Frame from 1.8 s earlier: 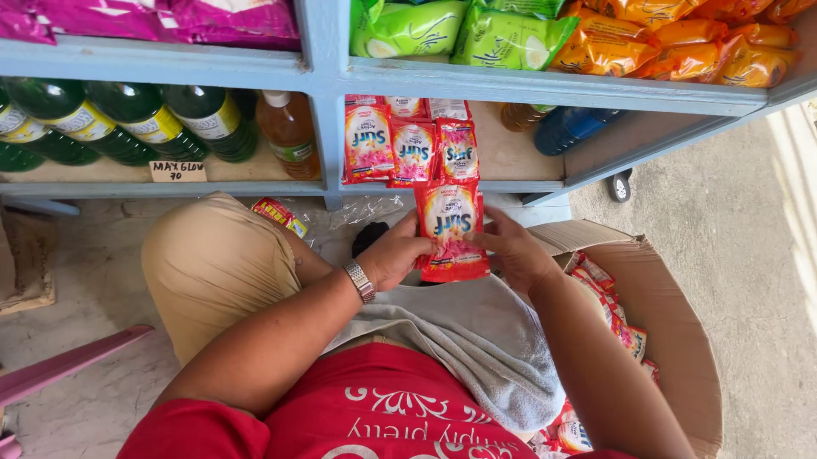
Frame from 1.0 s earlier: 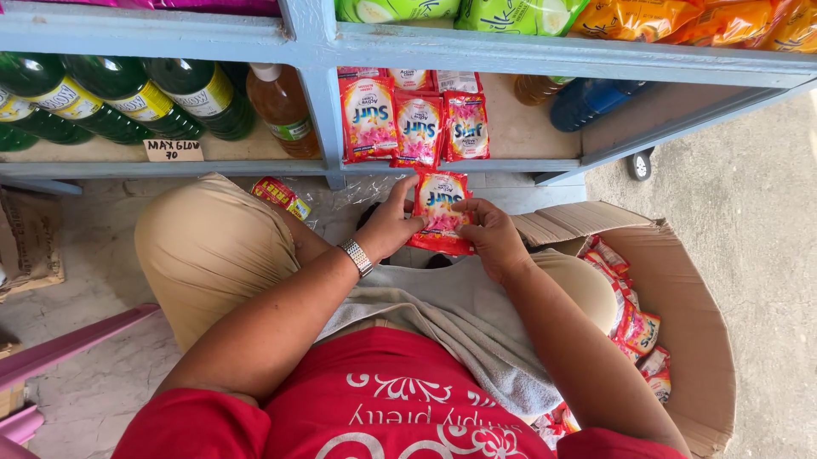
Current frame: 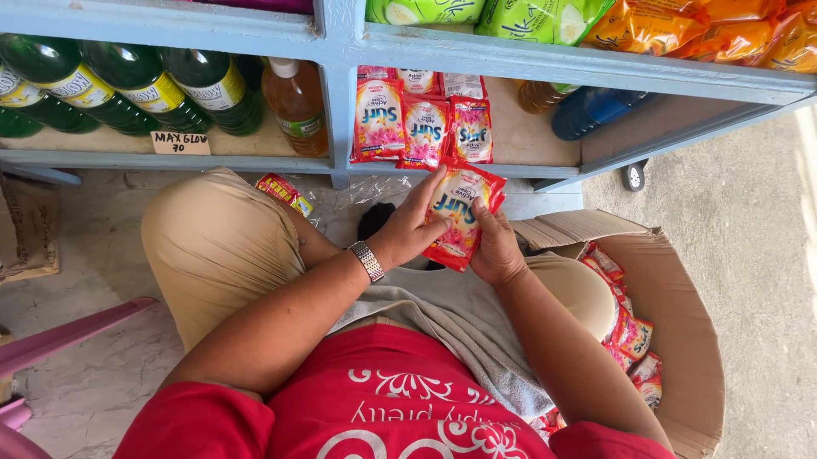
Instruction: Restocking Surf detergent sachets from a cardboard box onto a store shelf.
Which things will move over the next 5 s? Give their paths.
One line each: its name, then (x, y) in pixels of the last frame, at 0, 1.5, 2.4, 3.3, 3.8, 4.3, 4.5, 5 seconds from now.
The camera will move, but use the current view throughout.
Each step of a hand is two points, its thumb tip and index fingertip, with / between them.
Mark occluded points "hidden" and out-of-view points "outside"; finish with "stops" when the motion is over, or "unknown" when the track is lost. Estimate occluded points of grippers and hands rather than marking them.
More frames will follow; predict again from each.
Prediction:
red Surf sachet strip: (460, 213) (480, 143) (477, 125) stops
red Surf sachet strip: hidden hidden hidden (596, 368) (617, 385) (779, 331) (799, 298) (492, 234)
left hand: (447, 223)/(442, 165) (457, 148)/(472, 109) (435, 194)/(455, 173) (425, 240)/(443, 229) (423, 239)/(440, 230) (430, 229)/(447, 217) (423, 215)/(438, 202) (429, 212)/(464, 203)
right hand: (479, 200)/(462, 185) (486, 150)/(491, 134) (525, 136)/(543, 104) (555, 373)/(612, 371) (619, 391)/(631, 386) outside outside (566, 216)/(555, 186)

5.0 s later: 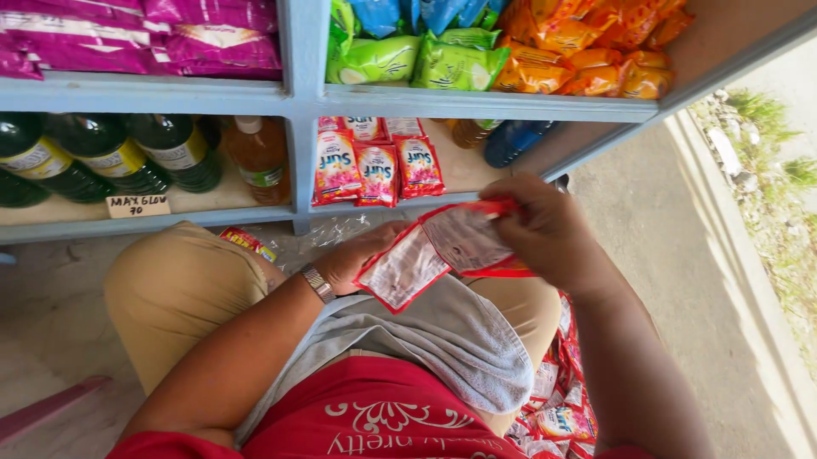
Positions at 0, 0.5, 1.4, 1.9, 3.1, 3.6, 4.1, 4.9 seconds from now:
red Surf sachet strip: (447, 249) (402, 255) (423, 264) (411, 247) (410, 246) (407, 205) (389, 172) (384, 167)
left hand: (390, 237)/(421, 229) (388, 230)/(413, 214) (417, 272)/(411, 223) (401, 244)/(392, 208) (405, 264)/(411, 238) (399, 244)/(409, 205) (376, 208)/(388, 175) (366, 207)/(373, 199)
right hand: (501, 222)/(488, 199) (399, 277)/(409, 243) (430, 259)/(430, 247) (413, 269)/(424, 238) (424, 264)/(416, 240) (428, 238)/(425, 219) (402, 204)/(398, 191) (392, 214)/(389, 189)

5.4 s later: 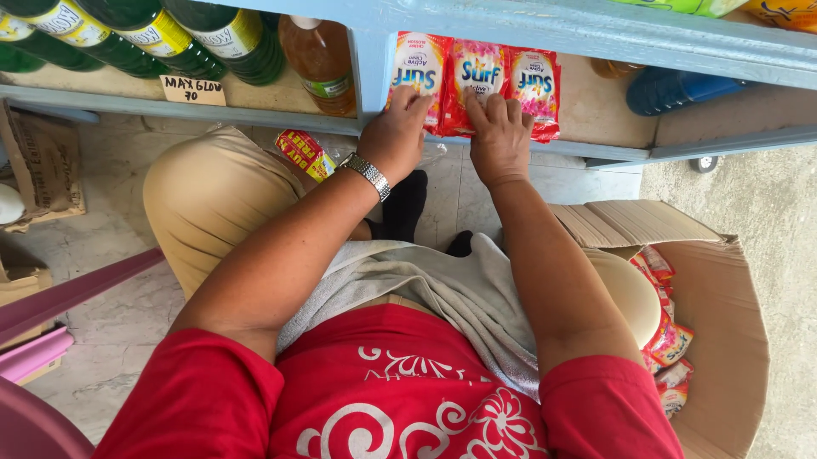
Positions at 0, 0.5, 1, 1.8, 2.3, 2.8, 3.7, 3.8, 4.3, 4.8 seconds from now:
red Surf sachet strip: hidden hidden hidden (658, 340) (673, 349) outside (441, 215) (443, 216) (456, 204) (525, 210)
left hand: (419, 126)/(432, 95) (418, 135)/(434, 99) (443, 158)/(468, 125) (461, 203)/(483, 193) (456, 206)/(479, 196) (462, 205)/(482, 193) (441, 147)/(480, 158) (441, 143)/(477, 152) (450, 151)/(479, 153) (479, 250)/(521, 201)
right hand: (483, 127)/(468, 89) (443, 151)/(453, 99) (591, 173)/(637, 105) (632, 353)/(659, 355) (682, 362)/(685, 366) outside (424, 312)/(415, 297) (426, 317)/(420, 297) (455, 245)/(449, 232) (424, 268)/(439, 228)

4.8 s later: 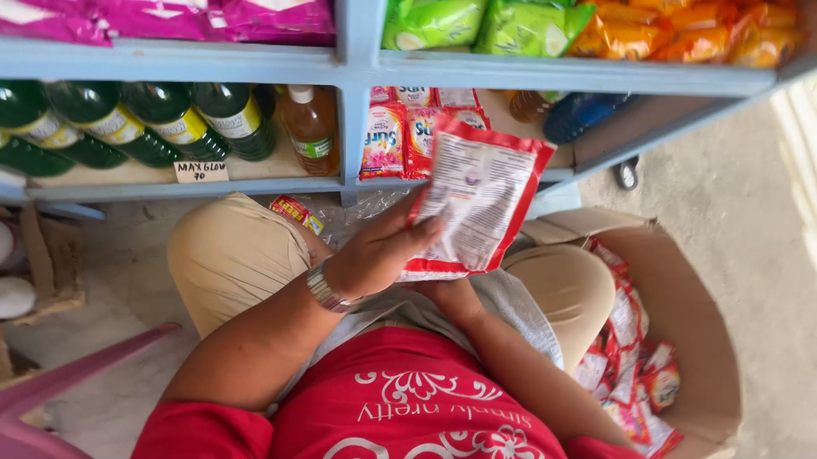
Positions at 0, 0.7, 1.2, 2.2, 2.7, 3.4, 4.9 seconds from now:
red Surf sachet strip: (472, 204) (302, 204) (315, 212) (371, 242) (394, 253) (410, 289) (426, 245)
left hand: (437, 229)/(461, 188) (147, 163)/(174, 111) (228, 172)/(252, 120) (342, 213)/(349, 172) (368, 231)/(381, 198) (397, 256)/(414, 228) (412, 256)/(402, 211)
right hand: (404, 281)/(410, 243) (503, 287)/(480, 212) (426, 305)/(419, 297) (396, 255)/(376, 251) (410, 253)/(398, 247) (419, 253)/(408, 245) (437, 232)/(442, 217)

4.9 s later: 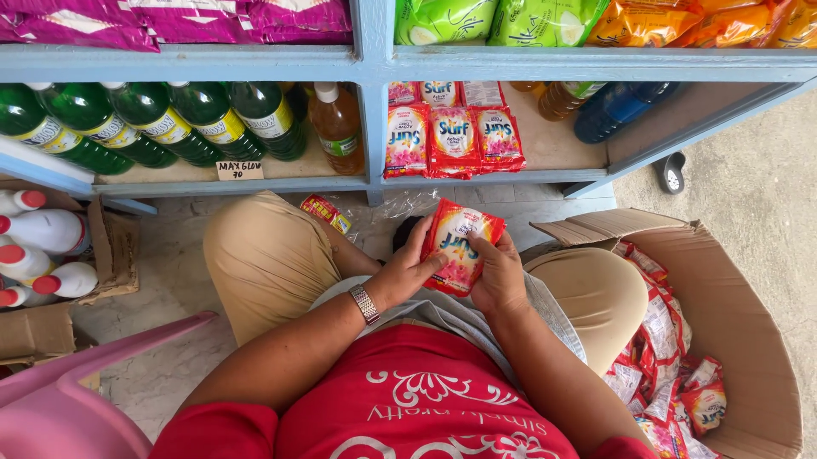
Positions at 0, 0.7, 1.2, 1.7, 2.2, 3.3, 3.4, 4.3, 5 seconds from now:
red Surf sachet strip: (460, 247) (457, 250) (511, 152) (496, 133) (495, 141) (494, 125) stops
red Surf sachet strip: (660, 436) (660, 436) (660, 436) (660, 436) (660, 436) (660, 436) (660, 436) (644, 401) (569, 237)
left hand: (446, 258)/(437, 215) (448, 259)/(449, 227) (494, 185)/(507, 145) (484, 143)/(497, 114) (473, 152)/(488, 136) (459, 234)/(477, 231) (457, 237)/(476, 236) (450, 235)/(464, 230) (475, 239)/(493, 201)
right hand: (471, 235)/(476, 220) (468, 252)/(464, 238) (528, 179)/(520, 155) (512, 149)/(510, 123) (517, 148)/(510, 127) (726, 315)/(732, 301) (708, 353)/(718, 338) (675, 406)/(682, 405) (599, 250)/(605, 219)

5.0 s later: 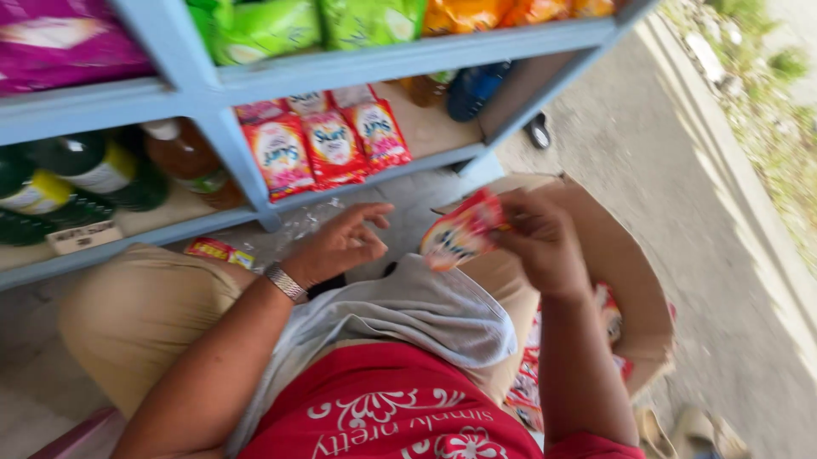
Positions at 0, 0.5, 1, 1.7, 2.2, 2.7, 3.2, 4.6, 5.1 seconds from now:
red Surf sachet strip: (462, 231) (362, 213) (354, 206) (358, 208) (362, 202) (350, 197) (346, 194) (352, 207) (296, 149)
left hand: (379, 251)/(388, 209) (357, 225)/(352, 207) (354, 214)/(347, 206) (343, 218)/(334, 191) (349, 214)/(335, 179) (343, 208)/(340, 204) (345, 216)/(345, 204) (346, 228)/(341, 214) (284, 187)/(271, 165)
right hand: (491, 236)/(489, 207) (369, 210)/(364, 198) (370, 182)/(356, 184) (375, 185)/(365, 184) (389, 172)/(371, 169) (371, 204)/(358, 196) (366, 219)/(360, 203) (364, 227)/(358, 209) (315, 177)/(311, 152)

